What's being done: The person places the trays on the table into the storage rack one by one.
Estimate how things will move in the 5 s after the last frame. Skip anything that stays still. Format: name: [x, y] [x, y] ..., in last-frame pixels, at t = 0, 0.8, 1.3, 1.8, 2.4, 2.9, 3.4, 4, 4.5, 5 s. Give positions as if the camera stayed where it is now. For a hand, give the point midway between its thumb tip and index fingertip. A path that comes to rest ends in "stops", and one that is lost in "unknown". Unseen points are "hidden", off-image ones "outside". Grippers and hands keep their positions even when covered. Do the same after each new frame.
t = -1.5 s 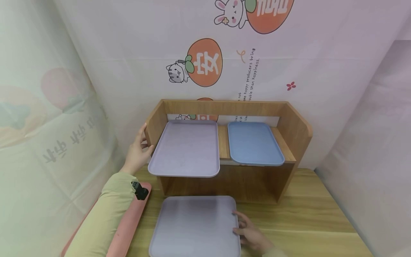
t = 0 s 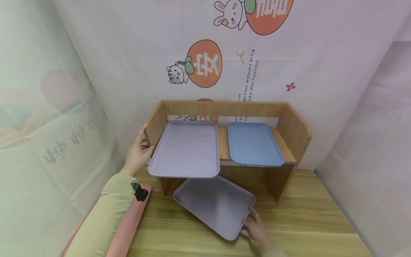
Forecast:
purple tray: [215, 205] [210, 203] [206, 202] [206, 203] [206, 203] [204, 204] [201, 206] [196, 202] [193, 199] [190, 195]
right hand: [251, 214] [244, 217] [236, 220] [246, 209] [246, 209] [243, 213] [240, 220] [229, 225] [226, 218] [234, 211]

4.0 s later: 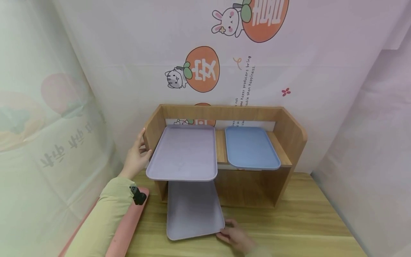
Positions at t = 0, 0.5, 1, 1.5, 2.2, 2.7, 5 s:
purple tray: [193, 205] [191, 202] [188, 198] stops
pink tray: [125, 228] [125, 228] [125, 228] [125, 228] [125, 228] [125, 228] [114, 221]
right hand: [226, 227] [223, 220] [231, 214] [229, 213] [290, 180] [308, 139] [305, 139]

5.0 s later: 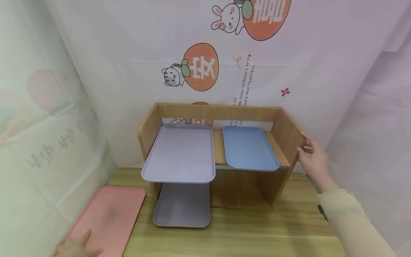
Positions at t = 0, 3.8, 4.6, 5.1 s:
pink tray: [107, 223] [131, 237] [215, 227] [244, 232]
left hand: [101, 241] [105, 239] [193, 221] [225, 229]

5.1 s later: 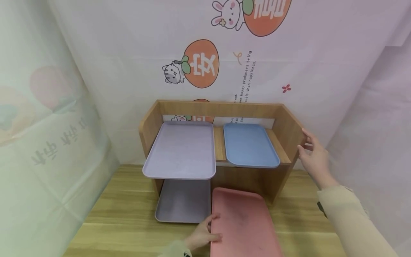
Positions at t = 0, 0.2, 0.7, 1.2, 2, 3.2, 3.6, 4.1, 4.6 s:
pink tray: [245, 228] [249, 228] [251, 224] [249, 220] [250, 216] [250, 216] [247, 207] [246, 199] hidden
left hand: [225, 225] [229, 227] [228, 228] [228, 223] [234, 230] [246, 252] [243, 243] [241, 229] unknown

